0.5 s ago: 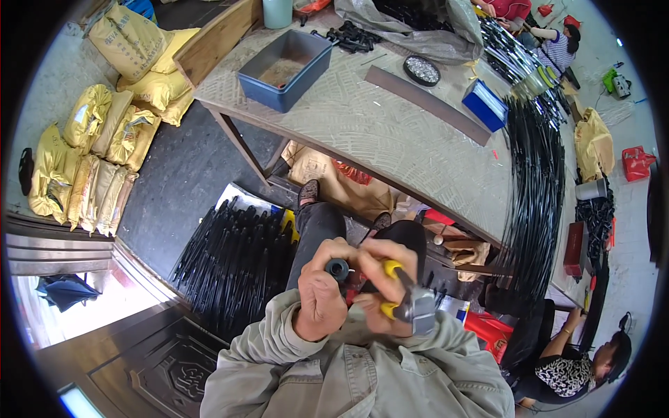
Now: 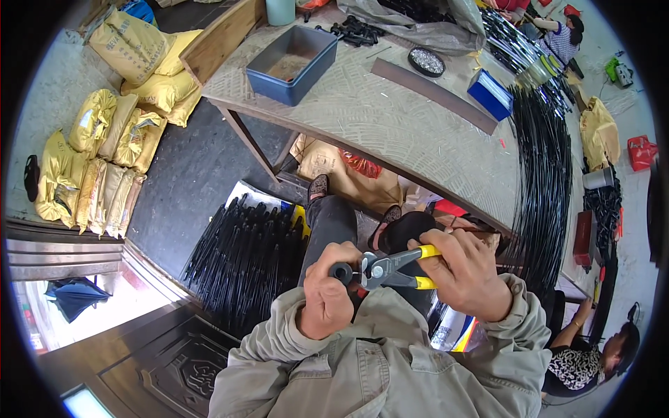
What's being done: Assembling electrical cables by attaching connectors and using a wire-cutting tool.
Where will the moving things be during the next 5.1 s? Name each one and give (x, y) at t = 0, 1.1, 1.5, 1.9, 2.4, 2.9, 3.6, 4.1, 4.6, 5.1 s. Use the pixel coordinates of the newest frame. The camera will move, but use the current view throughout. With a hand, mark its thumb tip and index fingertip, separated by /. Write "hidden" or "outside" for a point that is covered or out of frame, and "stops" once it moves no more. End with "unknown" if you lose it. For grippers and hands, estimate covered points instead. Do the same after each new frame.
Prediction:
yellow-handled cutting pliers: (397, 269) (404, 270) (434, 284) (411, 250) (465, 157) stops
black cable with tubular connector: (341, 274) (347, 267) (363, 279) (306, 266) (188, 268) (289, 242) hidden hidden hidden hidden
left hand: (327, 283)/(362, 257) (326, 277)/(370, 243) (347, 288)/(386, 269) (271, 282)/(302, 218) (171, 262)/(158, 231) (292, 241)/(288, 230) (296, 268)/(291, 255) (312, 271)/(306, 258) (312, 270)/(307, 258) (318, 252)/(312, 242)
right hand: (430, 265)/(425, 251) (439, 282)/(427, 269) (465, 306)/(447, 291) (438, 268)/(426, 250) (454, 202)/(454, 194) (511, 194)/(511, 193) (517, 196)/(518, 193) (506, 187)/(505, 186) (516, 186)/(516, 185) (562, 200)/(557, 200)

